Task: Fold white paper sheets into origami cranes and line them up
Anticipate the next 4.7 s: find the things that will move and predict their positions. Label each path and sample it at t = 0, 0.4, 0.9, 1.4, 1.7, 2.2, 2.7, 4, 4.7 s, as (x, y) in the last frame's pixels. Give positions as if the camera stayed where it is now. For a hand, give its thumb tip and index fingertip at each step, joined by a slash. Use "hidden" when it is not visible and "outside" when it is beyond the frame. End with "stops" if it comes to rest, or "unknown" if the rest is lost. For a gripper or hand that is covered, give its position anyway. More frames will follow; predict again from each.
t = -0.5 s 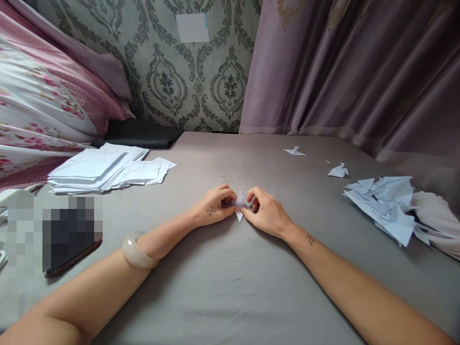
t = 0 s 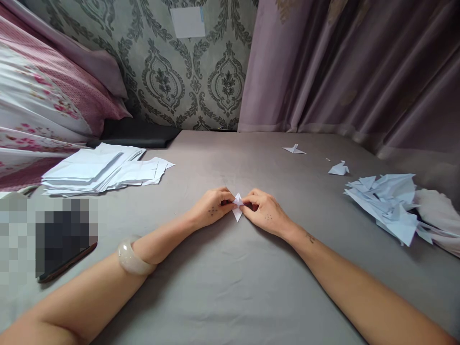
white origami crane: (238, 206) (238, 205) (237, 205) (237, 206) (237, 206) (236, 208) (235, 207) (239, 204) (227, 195)
left hand: (236, 204)/(233, 209) (236, 202)/(237, 201) (241, 201)/(238, 202) (241, 201)/(241, 202) (241, 201)/(241, 203) (238, 202)/(240, 205) (237, 200)/(241, 201) (241, 201)/(242, 203) (214, 190)/(227, 180)
right hand: (243, 207)/(240, 210) (244, 202)/(242, 206) (246, 204)/(243, 202) (245, 201)/(242, 201) (245, 201)/(242, 201) (235, 195)/(241, 204) (234, 199)/(239, 204) (239, 199)/(246, 204) (244, 199)/(246, 203)

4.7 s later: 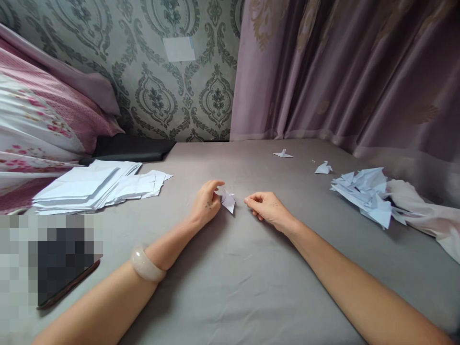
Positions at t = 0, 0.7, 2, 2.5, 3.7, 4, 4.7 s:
white origami crane: (227, 200) (232, 201) (234, 207) (234, 208) (236, 206) (236, 206) (228, 200)
left hand: (215, 197)/(226, 186) (228, 205)/(226, 198) (236, 205)/(235, 204) (234, 206)/(237, 207) (235, 204)/(237, 207) (236, 205)/(237, 206) (228, 198)/(227, 198)

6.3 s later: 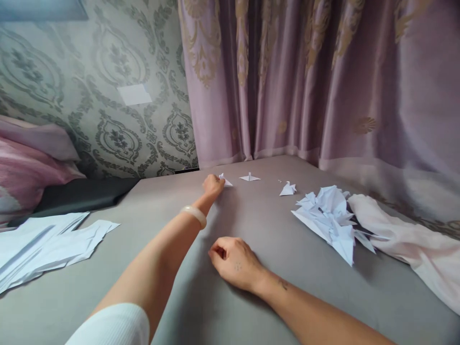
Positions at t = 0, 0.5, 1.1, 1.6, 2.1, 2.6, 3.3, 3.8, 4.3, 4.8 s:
white origami crane: (225, 181) (233, 177) (232, 177) (236, 178) (231, 178) (231, 178) (226, 178) stops
left hand: (223, 181)/(221, 184) (232, 179)/(229, 181) (233, 180)/(230, 183) (236, 173)/(229, 180) (189, 168)/(192, 175) (189, 216)/(187, 223) (191, 216)/(186, 223) (191, 215)/(187, 223) (187, 221)/(188, 226) (80, 250)/(96, 234)
right hand: (215, 254)/(211, 259) (217, 253)/(214, 261) (217, 253)/(214, 260) (217, 252)/(213, 257) (216, 252)/(212, 257) (228, 197)/(226, 200) (227, 180)/(228, 180) (226, 179)/(229, 180) (199, 248)/(199, 247) (198, 249)/(199, 244)

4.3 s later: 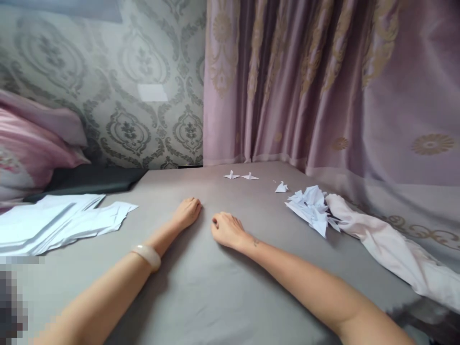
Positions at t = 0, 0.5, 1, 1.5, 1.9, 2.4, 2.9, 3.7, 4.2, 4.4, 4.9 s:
small white paper sheet: (93, 220) (93, 220) (104, 216) (97, 182) (204, 218) (206, 229) (207, 232) (209, 234) (210, 232) (212, 226) (206, 229)
left hand: (202, 206)/(201, 211) (116, 221)/(125, 210) (88, 227)/(100, 218) (85, 188)/(98, 190) (201, 232)/(204, 231) (195, 238)/(199, 229) (194, 229)/(191, 242) (187, 232)/(184, 229) (206, 235)/(205, 226) (204, 225)/(205, 229) (197, 218)/(196, 220)
right hand: (215, 225)/(214, 226) (214, 226)/(212, 224) (213, 226)/(212, 225) (214, 226)/(212, 225) (217, 225)/(216, 209) (216, 232)/(207, 225) (214, 227)/(214, 230) (217, 226)/(220, 222) (219, 225)/(210, 222) (220, 217)/(216, 213) (216, 230)/(204, 219)

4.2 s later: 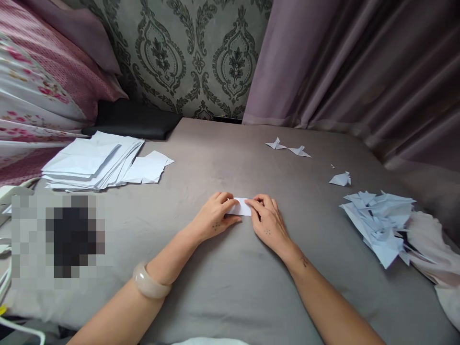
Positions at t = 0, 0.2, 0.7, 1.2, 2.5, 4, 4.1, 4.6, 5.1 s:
left hand: (240, 218)/(239, 206) (240, 209)/(238, 209) (234, 201)/(231, 200) (230, 212)/(232, 213) (238, 212)/(238, 213) (230, 213)/(232, 213) (231, 211)/(231, 212) (232, 206)/(228, 212) (230, 206)/(226, 210)
right hand: (255, 209)/(245, 202) (258, 204)/(253, 196) (251, 217)/(241, 204) (247, 212)/(243, 214) (249, 210)/(239, 200) (247, 212)/(243, 211) (247, 211)/(244, 211) (245, 205)/(248, 211) (245, 206)/(249, 209)

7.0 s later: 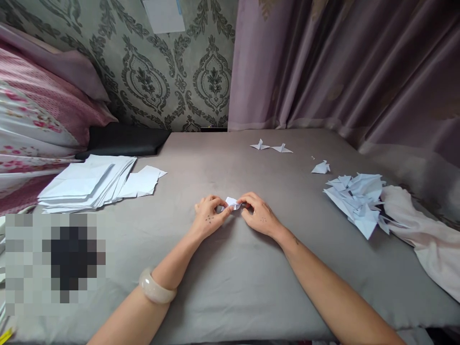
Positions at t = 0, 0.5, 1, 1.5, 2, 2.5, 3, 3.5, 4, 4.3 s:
small white paper sheet: (233, 203) (231, 193) (228, 207) (237, 205) (231, 210) (227, 207) (224, 201) (222, 196) stops
left hand: (232, 208)/(228, 210) (227, 200)/(227, 199) (226, 199)/(222, 200) (232, 204)/(227, 200) (224, 205)/(225, 198) (223, 200)/(217, 198) (218, 201)/(222, 190) (223, 213)/(225, 217) (225, 205)/(223, 209) (225, 203)/(223, 206)
right hand: (246, 210)/(237, 205) (251, 205)/(247, 188) (236, 206)/(234, 211) (238, 204)/(243, 213) (233, 208)/(240, 216) (246, 201)/(243, 190) (241, 211)/(230, 207) (234, 214)/(230, 209) (238, 206)/(236, 208) (238, 203)/(238, 206)

